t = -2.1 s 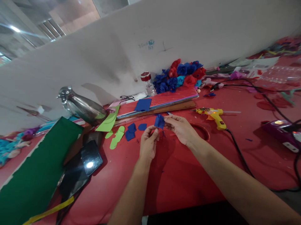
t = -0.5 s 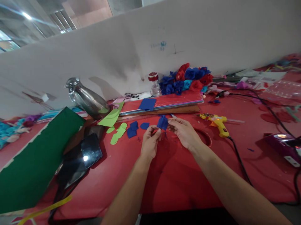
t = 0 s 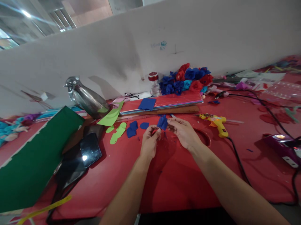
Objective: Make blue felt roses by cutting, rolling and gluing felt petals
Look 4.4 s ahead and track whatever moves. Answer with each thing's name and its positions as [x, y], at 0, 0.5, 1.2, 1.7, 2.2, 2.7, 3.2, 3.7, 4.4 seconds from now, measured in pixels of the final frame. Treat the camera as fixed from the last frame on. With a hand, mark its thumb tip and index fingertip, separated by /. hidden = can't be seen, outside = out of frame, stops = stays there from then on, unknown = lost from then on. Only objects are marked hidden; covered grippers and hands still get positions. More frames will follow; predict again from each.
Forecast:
blue felt rose bud: [162, 122] [163, 124] [164, 124] [165, 125] [164, 124] [164, 122] [157, 120] [155, 120] [154, 123]
left hand: [162, 130]/[157, 130] [163, 131]/[159, 130] [161, 130]/[160, 130] [163, 131]/[162, 131] [163, 132]/[162, 133] [162, 132]/[162, 132] [158, 128]/[155, 128] stops
right hand: [167, 121]/[169, 122] [164, 124]/[165, 122] [165, 124]/[165, 124] [164, 126]/[165, 126] [164, 126]/[164, 127] [163, 129]/[164, 130] [162, 130]/[161, 128] [158, 133]/[158, 133] [160, 130]/[160, 129]

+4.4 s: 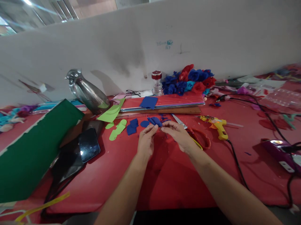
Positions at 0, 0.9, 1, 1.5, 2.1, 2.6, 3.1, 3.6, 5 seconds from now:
right hand: [161, 129]/[161, 128] [159, 129]/[160, 129] [159, 129]/[160, 129] [160, 129]/[161, 129] [160, 128]/[161, 129] [159, 131]/[160, 131] [158, 130]/[160, 131] [157, 131]/[158, 132] [157, 133]/[158, 137]

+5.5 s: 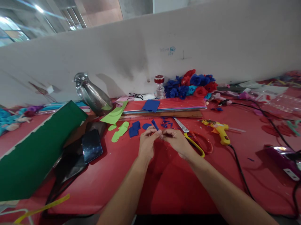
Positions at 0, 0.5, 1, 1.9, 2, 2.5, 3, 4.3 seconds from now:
blue felt rose bud: [155, 125] [155, 126] [155, 127] [159, 127] [158, 128] [157, 128] [158, 129] [157, 131]

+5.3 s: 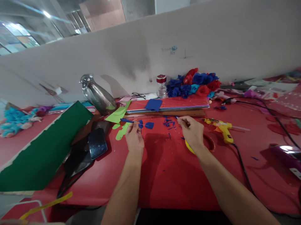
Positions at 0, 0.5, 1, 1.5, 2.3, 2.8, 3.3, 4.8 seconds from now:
blue felt rose bud: [126, 121] [141, 123] [140, 118] [128, 124] [130, 123] [125, 127] [147, 125] [140, 131]
stack of blue felt petals: [140, 124] [140, 124] [140, 124] [140, 124] [140, 124] [133, 128] [155, 128] [155, 128]
left hand: [137, 121]/[135, 125] [146, 123]/[147, 124] [143, 123]/[144, 124] [132, 127]/[132, 127] [134, 126]/[134, 126] [127, 132]/[123, 128] [145, 127]/[145, 125] [138, 140]/[141, 139]
right hand: [179, 120]/[177, 122] [170, 126]/[169, 125] [162, 133]/[166, 139] [164, 135]/[161, 135] [161, 139]/[157, 140] [161, 139]/[158, 140] [160, 139]/[157, 139] [164, 136]/[161, 136]

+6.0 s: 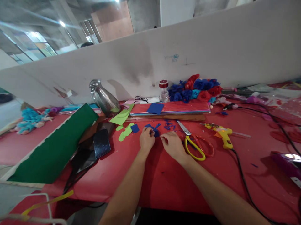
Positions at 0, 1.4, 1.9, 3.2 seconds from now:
blue felt rose bud: [157, 127] [152, 124] [144, 122] [154, 123]
blue felt petal: [157, 134] [159, 131] [159, 131] [164, 132]
left hand: [151, 134]/[154, 132] [155, 131]/[154, 133] [156, 129]/[152, 130] [164, 133]/[160, 130]
right hand: [163, 138]/[159, 139] [163, 135]/[161, 128] [160, 132]/[160, 133] [163, 132]/[163, 130]

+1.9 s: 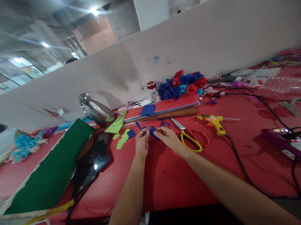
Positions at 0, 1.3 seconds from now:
blue felt rose bud: [138, 126] [147, 125]
left hand: [150, 130]/[148, 132] [159, 133]/[155, 131]

